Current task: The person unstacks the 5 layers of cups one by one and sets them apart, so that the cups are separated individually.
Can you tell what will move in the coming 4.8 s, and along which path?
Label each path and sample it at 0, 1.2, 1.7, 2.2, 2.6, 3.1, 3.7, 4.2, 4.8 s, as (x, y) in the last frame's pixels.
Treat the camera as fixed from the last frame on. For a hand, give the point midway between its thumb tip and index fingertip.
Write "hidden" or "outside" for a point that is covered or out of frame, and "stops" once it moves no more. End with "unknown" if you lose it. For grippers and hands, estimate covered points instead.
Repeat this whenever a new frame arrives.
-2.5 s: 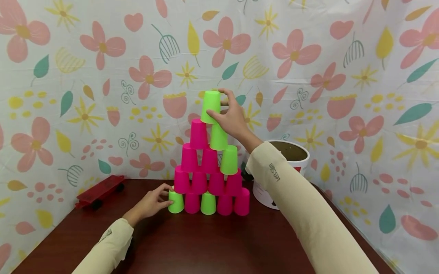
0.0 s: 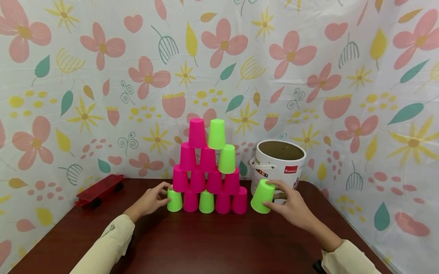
green plastic cup: (263, 196) (277, 212) (277, 213) (275, 213) (271, 215) stops
right hand: (271, 193) (284, 209) (285, 210) (286, 201) (279, 189) (262, 173) (235, 139) (222, 126) (227, 133)

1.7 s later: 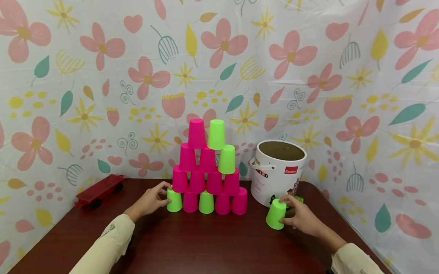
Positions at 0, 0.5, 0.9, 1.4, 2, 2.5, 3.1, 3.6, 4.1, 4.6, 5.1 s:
green plastic cup: (216, 135) (216, 135) (216, 135) (216, 135) (216, 135) (217, 135) (219, 138) (237, 154) (248, 177) (260, 199) (277, 214)
right hand: (286, 211) (287, 202) (279, 190) (262, 173) (235, 140) (222, 126) (226, 133) (247, 148) (259, 172) (270, 195) (287, 210)

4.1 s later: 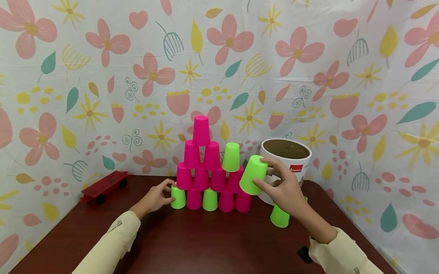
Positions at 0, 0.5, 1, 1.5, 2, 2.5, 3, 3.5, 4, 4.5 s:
green plastic cup: (253, 175) (264, 198) (281, 212) (295, 225) (305, 220) (302, 215) (301, 215) (301, 214) (305, 210) (305, 210)
right hand: (264, 170) (275, 194) (292, 209) (306, 219) (315, 215) (312, 212) (310, 212) (311, 211) (321, 198) (316, 181)

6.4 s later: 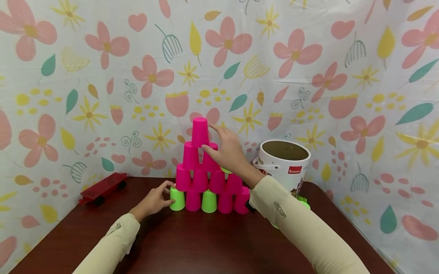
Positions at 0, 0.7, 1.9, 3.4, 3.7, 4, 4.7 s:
pink plastic cup: (200, 132) (200, 132) (206, 184) (290, 240) (303, 234) (315, 231) (326, 224)
right hand: (213, 134) (203, 129) (214, 180) (300, 235) (313, 231) (325, 228) (335, 219)

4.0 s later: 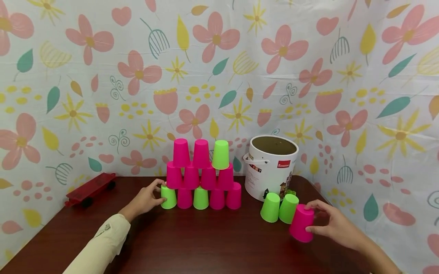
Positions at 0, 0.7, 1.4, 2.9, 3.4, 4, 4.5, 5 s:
pink plastic cup: (303, 223) (313, 215) (308, 210) stops
right hand: (312, 219) (321, 211) (317, 207) (320, 192) (295, 181) (251, 170) (231, 155) (227, 152)

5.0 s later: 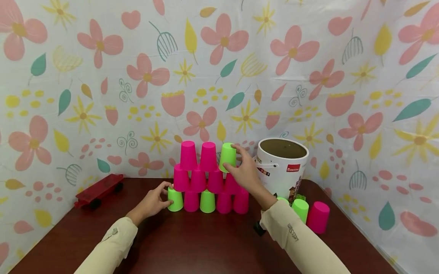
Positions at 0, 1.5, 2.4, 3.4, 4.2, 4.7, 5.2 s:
green plastic cup: (228, 157) (268, 192) (297, 216) (321, 233) (327, 233) stops
right hand: (234, 154) (279, 188) (308, 211) (331, 227) (340, 228) (342, 229) (340, 224)

